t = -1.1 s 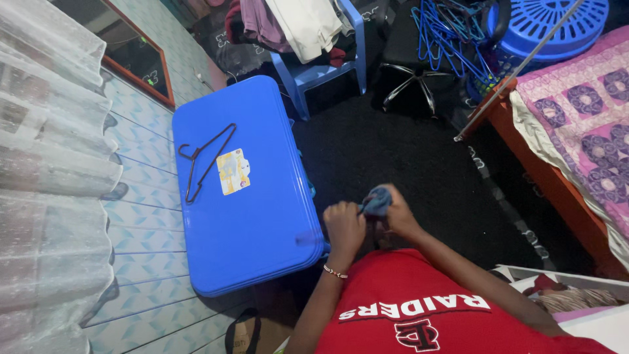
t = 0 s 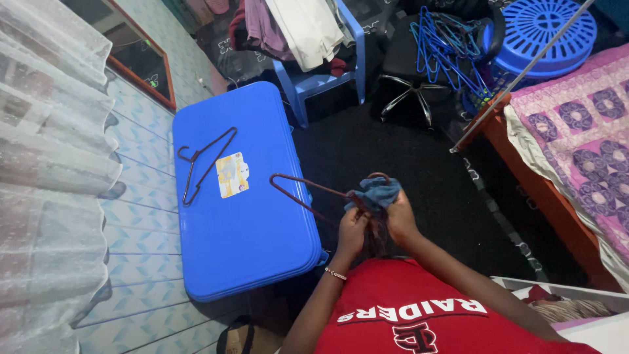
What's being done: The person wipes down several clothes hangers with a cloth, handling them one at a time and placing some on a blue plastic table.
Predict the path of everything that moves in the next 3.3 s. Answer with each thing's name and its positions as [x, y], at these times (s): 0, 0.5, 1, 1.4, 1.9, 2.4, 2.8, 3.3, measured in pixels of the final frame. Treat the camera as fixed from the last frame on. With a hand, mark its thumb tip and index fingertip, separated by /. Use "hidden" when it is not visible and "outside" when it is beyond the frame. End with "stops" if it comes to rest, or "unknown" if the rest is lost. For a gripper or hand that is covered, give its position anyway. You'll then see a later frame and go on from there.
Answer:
brown clothes hanger: [342, 205] [348, 202] [360, 196] [367, 195] [387, 193] [383, 194] [373, 192] [388, 202]
blue wiping cloth: [376, 194] [386, 214] [381, 211] [385, 196] [394, 190] [386, 190] [391, 187] [417, 178]
left hand: [367, 214]/[370, 213] [362, 216]/[363, 214] [355, 212]/[358, 216] [359, 209]/[366, 216] [368, 210]/[369, 227] [369, 210]/[367, 226] [367, 213]/[357, 223] [378, 224]/[365, 234]
right hand: [378, 195]/[376, 181] [390, 212]/[382, 211] [392, 199]/[384, 198] [390, 193]/[380, 191] [389, 178]/[376, 179] [386, 187]/[384, 186] [400, 183]/[393, 181] [425, 172]/[417, 167]

